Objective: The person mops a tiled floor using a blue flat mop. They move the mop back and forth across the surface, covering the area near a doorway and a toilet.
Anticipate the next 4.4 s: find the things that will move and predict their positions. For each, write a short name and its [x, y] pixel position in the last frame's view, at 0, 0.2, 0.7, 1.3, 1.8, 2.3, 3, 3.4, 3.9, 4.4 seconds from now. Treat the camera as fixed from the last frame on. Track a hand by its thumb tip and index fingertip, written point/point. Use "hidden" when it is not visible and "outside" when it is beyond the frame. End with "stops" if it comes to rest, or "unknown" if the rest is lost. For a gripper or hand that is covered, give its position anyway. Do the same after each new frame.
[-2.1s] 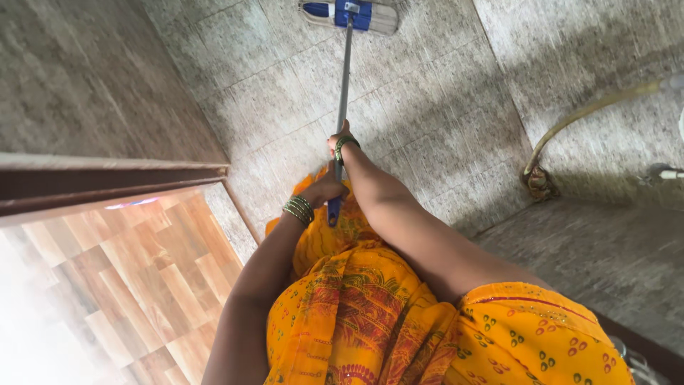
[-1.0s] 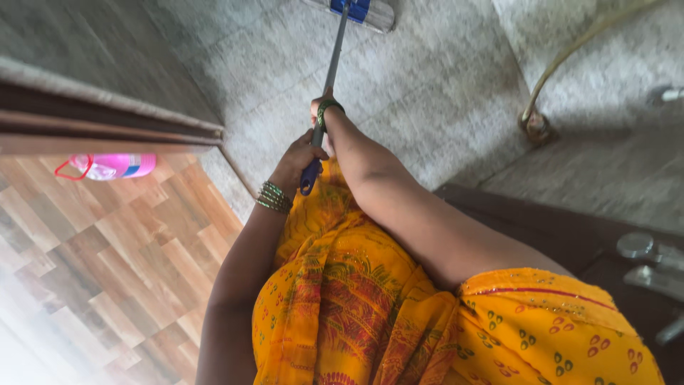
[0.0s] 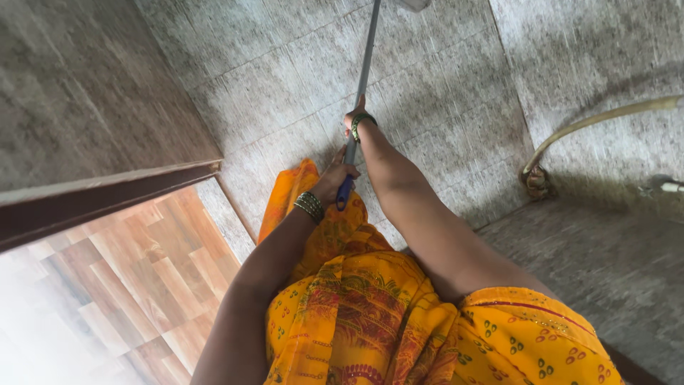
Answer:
blue flat mop with grey handle: [364, 73] [351, 104] [317, 173] [342, 117] [388, 57] [382, 103] [349, 185] [373, 145] [423, 82] [417, 89]
left hand: [356, 174]/[345, 148] [337, 196]/[331, 169] [292, 264]/[292, 247] [319, 200]/[322, 184] [382, 136]/[375, 111] [370, 195]/[361, 163] [320, 275]/[321, 233] [344, 230]/[345, 185] [397, 166]/[393, 127] [384, 180]/[383, 144]
right hand: [349, 121]/[368, 96] [332, 140]/[354, 116] [313, 163]/[303, 183] [330, 137]/[349, 124] [369, 93]/[392, 71] [362, 136]/[386, 115] [329, 187]/[346, 182] [344, 158]/[360, 150] [393, 109]/[418, 98] [387, 123]/[412, 108]

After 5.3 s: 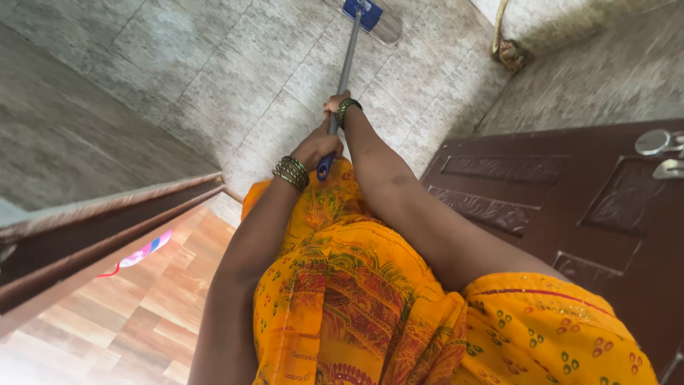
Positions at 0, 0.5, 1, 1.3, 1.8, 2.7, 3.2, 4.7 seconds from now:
blue flat mop with grey handle: [345, 73] [373, 8] outside [384, 0] [360, 86] [383, 51] [411, 20] [396, 100]
left hand: [340, 152]/[330, 119] [372, 78]/[360, 51] [387, 55]/[374, 25] [382, 88]/[369, 54] [339, 169]/[330, 134] [360, 125]/[358, 95] [397, 93]/[389, 59] [366, 173]/[364, 136]
right hand: [325, 102]/[345, 95] [350, 43]/[366, 40] [364, 32]/[384, 18] [359, 52]/[381, 38] [331, 115]/[350, 111] [350, 86]/[374, 81] [379, 62]/[401, 55] [362, 128]/[386, 123]

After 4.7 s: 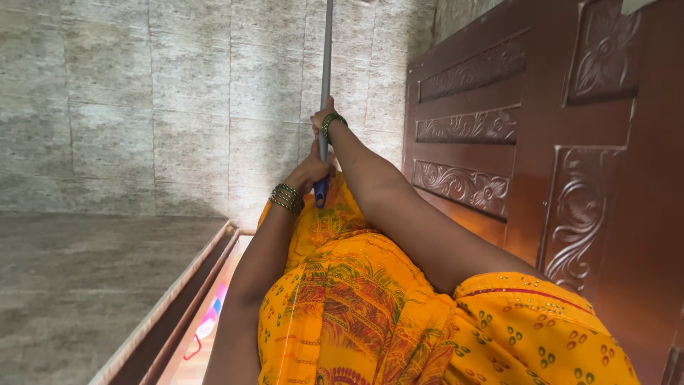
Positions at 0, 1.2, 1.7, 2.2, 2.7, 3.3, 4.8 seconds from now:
blue flat mop with grey handle: [326, 75] [345, 109] [341, 136] [365, 83] [381, 62] [356, 139] [389, 74]
left hand: [334, 171]/[315, 133] [350, 209]/[335, 169] [338, 233]/[329, 200] [364, 180]/[348, 139] [385, 154]/[365, 118] [350, 239]/[338, 199] [402, 164]/[384, 136]
right hand: [315, 117]/[335, 96] [330, 145]/[352, 123] [334, 162]/[338, 152] [351, 121]/[362, 105] [365, 101]/[383, 83] [339, 171]/[362, 153] [377, 110]/[394, 89]

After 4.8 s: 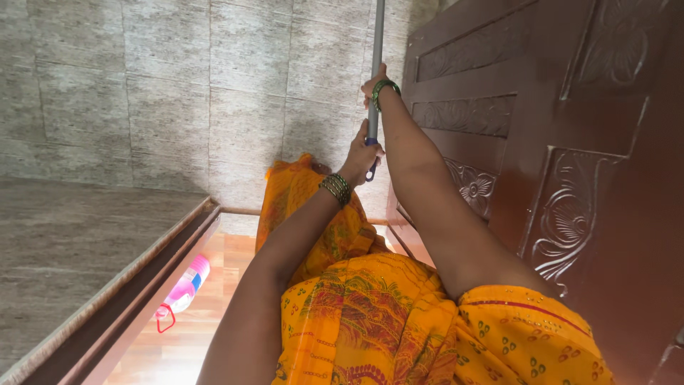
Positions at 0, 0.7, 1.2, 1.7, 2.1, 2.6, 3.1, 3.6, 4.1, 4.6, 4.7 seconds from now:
blue flat mop with grey handle: [377, 48] [336, 159] [323, 238] [331, 194] [337, 170] [326, 204] [305, 291] [311, 301] [317, 233] [315, 211] [310, 219]
left hand: [382, 154]/[367, 120] [341, 259]/[335, 234] [337, 330]/[337, 308] [347, 292]/[345, 270] [352, 266]/[337, 238] [340, 292]/[326, 266] [316, 368]/[310, 349] [325, 384]/[320, 374] [328, 317]/[318, 294] [325, 293]/[319, 277] [320, 301]/[315, 284]
right hand: [365, 88]/[386, 65] [331, 180]/[348, 160] [324, 233]/[337, 223] [333, 206]/[347, 190] [337, 192]/[348, 176] [323, 220]/[337, 205] [305, 284]/[312, 286] [314, 284]/[325, 273] [315, 235]/[325, 223] [311, 222]/[325, 207] [307, 231]/[320, 215]

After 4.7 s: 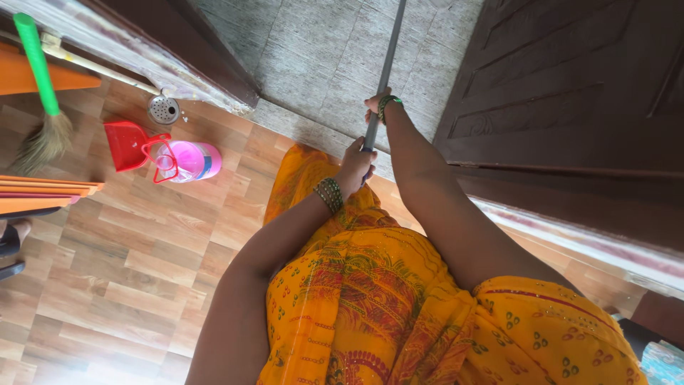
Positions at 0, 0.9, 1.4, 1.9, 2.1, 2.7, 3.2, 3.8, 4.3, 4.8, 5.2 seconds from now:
blue flat mop with grey handle: [388, 62] [337, 156] [353, 89] [360, 45] [351, 61] [316, 157] [327, 134] [353, 49] [336, 76] [313, 156] [315, 151]
left hand: [376, 154]/[370, 140] [331, 251]/[331, 241] [345, 184]/[344, 173] [352, 137]/[343, 123] [341, 155]/[332, 141] [312, 249]/[305, 230] [324, 229]/[320, 211] [353, 144]/[348, 133] [328, 171]/[327, 162] [309, 251]/[304, 235] [312, 247]/[307, 230]
right hand: [367, 101]/[383, 92] [326, 176]/[348, 170] [340, 131]/[360, 118] [345, 92]/[369, 74] [337, 108]/[362, 91] [310, 181]/[336, 168] [324, 165]/[343, 153] [344, 101]/[360, 89] [325, 122]/[346, 105] [308, 181]/[335, 165] [313, 178]/[332, 167]

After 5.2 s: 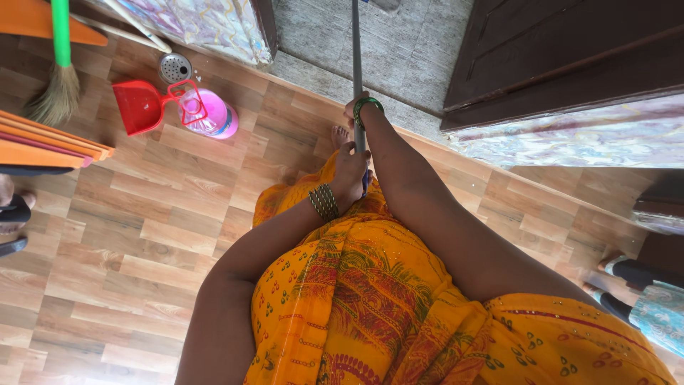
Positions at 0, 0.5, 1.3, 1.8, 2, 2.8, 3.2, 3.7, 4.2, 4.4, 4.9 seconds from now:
blue flat mop with grey handle: [357, 66] outside [368, 6] [355, 80] [355, 81] outside outside [372, 33] [370, 80] [374, 66] outside
left hand: [369, 152]/[358, 142] [383, 82]/[373, 76] [375, 92]/[366, 88] [363, 159]/[358, 150] [365, 158]/[360, 148] [382, 57]/[375, 52] [386, 53]/[378, 46] [375, 113]/[368, 105] [377, 156]/[372, 147] [381, 144]/[375, 138] [408, 59]/[401, 53]
right hand: [346, 109]/[364, 100] [358, 55]/[373, 45] [353, 64]/[370, 54] [342, 114]/[353, 113] [342, 116]/[348, 123] [358, 37]/[377, 25] [360, 27]/[371, 22] [353, 79]/[369, 72] [352, 112]/[358, 122] [358, 104]/[383, 94] [379, 35]/[395, 32]

